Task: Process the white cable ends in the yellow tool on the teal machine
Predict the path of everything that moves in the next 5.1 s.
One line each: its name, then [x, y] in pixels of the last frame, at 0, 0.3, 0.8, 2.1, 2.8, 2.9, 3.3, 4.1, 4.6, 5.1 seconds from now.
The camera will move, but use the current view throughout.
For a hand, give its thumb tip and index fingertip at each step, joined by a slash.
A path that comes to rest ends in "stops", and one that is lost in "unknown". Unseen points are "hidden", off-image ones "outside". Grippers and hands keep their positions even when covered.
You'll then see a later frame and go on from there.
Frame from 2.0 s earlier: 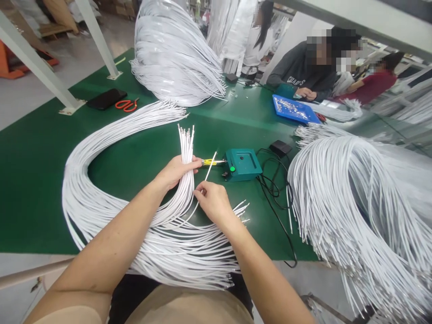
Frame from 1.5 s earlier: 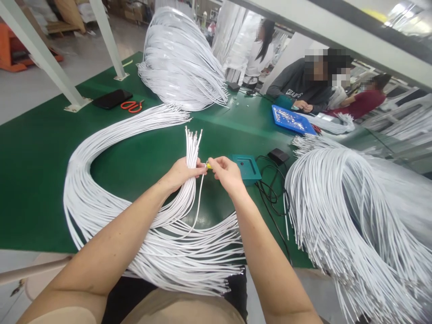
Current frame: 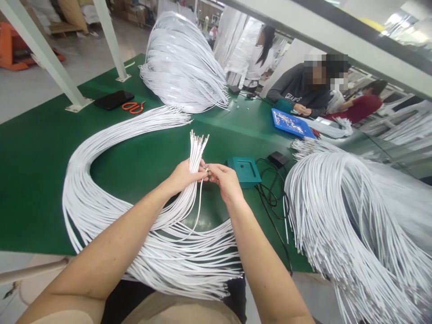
single white cable: hidden hidden hidden hidden [224, 203] [197, 210] [197, 194] [197, 198] stops
left hand: [211, 174]/[205, 165] [210, 175]/[211, 162] [206, 174]/[207, 165] [205, 173]/[202, 172] [206, 169]/[204, 163] [206, 169]/[205, 165] [206, 166]/[203, 162] [207, 172]/[202, 167] stops
right hand: [210, 165]/[207, 166] [209, 167]/[209, 172] [208, 171]/[206, 175] [228, 162]/[233, 152] [190, 216]/[193, 219] [194, 203]/[198, 208] [201, 190]/[198, 194] [209, 163]/[208, 168] [206, 158]/[206, 166] [210, 161]/[208, 167]

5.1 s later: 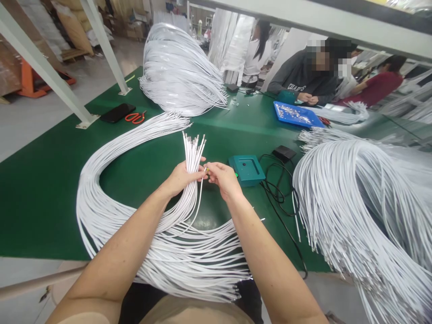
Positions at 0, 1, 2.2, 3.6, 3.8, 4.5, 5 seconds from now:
single white cable: hidden hidden [198, 184] [204, 197] stops
left hand: [207, 174]/[205, 160] [207, 173]/[204, 164] [203, 173]/[201, 165] [209, 172]/[202, 169] [211, 175]/[205, 171] [211, 175]/[206, 170] [209, 174]/[209, 164]
right hand: [207, 163]/[206, 169] [219, 169]/[217, 170] [190, 195]/[194, 198] [209, 165]/[210, 169] [216, 160]/[211, 170] [214, 164]/[213, 171] [212, 168]/[208, 173]

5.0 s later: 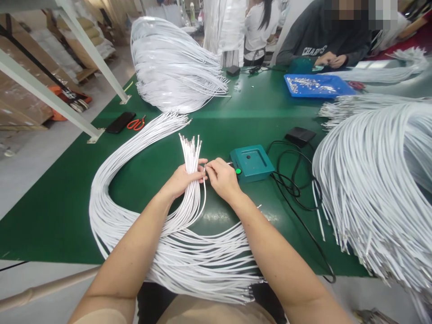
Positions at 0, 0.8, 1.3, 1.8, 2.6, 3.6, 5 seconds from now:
single white cable: hidden hidden hidden hidden [202, 188] [207, 198] [208, 201]
right hand: [208, 166]/[206, 173] [221, 164]/[219, 166] [221, 165]/[219, 166] [226, 161]/[224, 152] [202, 175]/[205, 179] [211, 166]/[212, 169] [214, 165]/[214, 171]

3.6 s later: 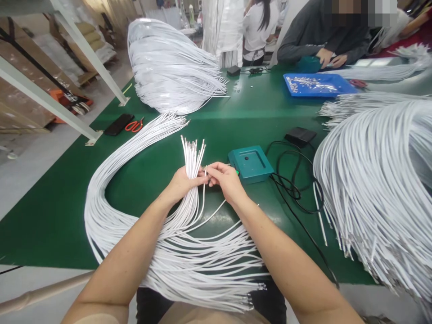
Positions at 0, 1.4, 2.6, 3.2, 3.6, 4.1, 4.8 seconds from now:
left hand: [208, 179]/[203, 171] [208, 180]/[203, 172] [207, 184]/[207, 160] [204, 181]/[207, 167] [200, 178]/[201, 166] stops
right hand: [207, 168]/[208, 171] [210, 167]/[210, 173] [206, 167]/[207, 177] [207, 171]/[206, 177] [210, 169]/[208, 165] [214, 170]/[214, 170] [227, 159]/[229, 146]

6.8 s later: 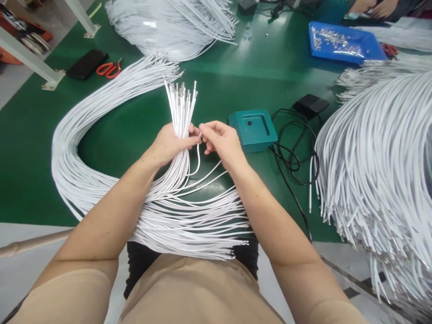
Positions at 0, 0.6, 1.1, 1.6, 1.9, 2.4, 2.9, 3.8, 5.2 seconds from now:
single white cable: [198, 162] [189, 161] [189, 162] [190, 160] [189, 162] [188, 163] [189, 162] hidden hidden
single white cable: hidden hidden hidden hidden hidden hidden hidden [188, 141] [196, 164]
left hand: [202, 140]/[195, 134] [202, 139]/[193, 133] [202, 140]/[193, 135] [200, 140]/[201, 122] [197, 141]/[200, 127] [196, 140]/[198, 127] [197, 139]/[195, 128] [193, 135]/[190, 122] [204, 139]/[195, 135]
right hand: [200, 124]/[203, 131] [201, 125]/[203, 134] [204, 120]/[204, 136] [201, 128]/[199, 132] [198, 131]/[197, 137] [212, 129]/[211, 131] [210, 127]/[211, 133] [170, 168]/[178, 170] [207, 126]/[203, 130]

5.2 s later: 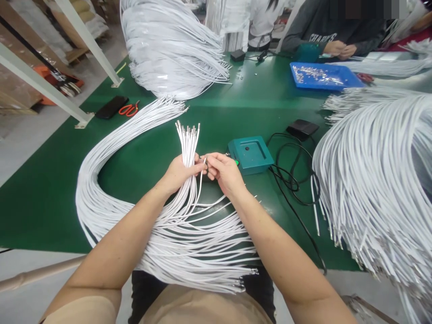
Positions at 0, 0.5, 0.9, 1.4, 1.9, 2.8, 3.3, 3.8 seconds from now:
single white cable: hidden hidden hidden hidden hidden hidden [195, 167] [196, 186]
left hand: [206, 166]/[198, 162] [205, 166]/[198, 161] [208, 171]/[200, 163] [206, 168]/[205, 151] [202, 165]/[200, 154] [203, 165]/[200, 156] [197, 163]/[195, 149] [199, 163]/[198, 154]
right hand: [208, 156]/[205, 159] [208, 156]/[205, 159] [209, 153]/[210, 164] [207, 158]/[205, 162] [215, 155]/[213, 153] [226, 149]/[229, 138] [184, 193]/[191, 196] [197, 172]/[198, 176]

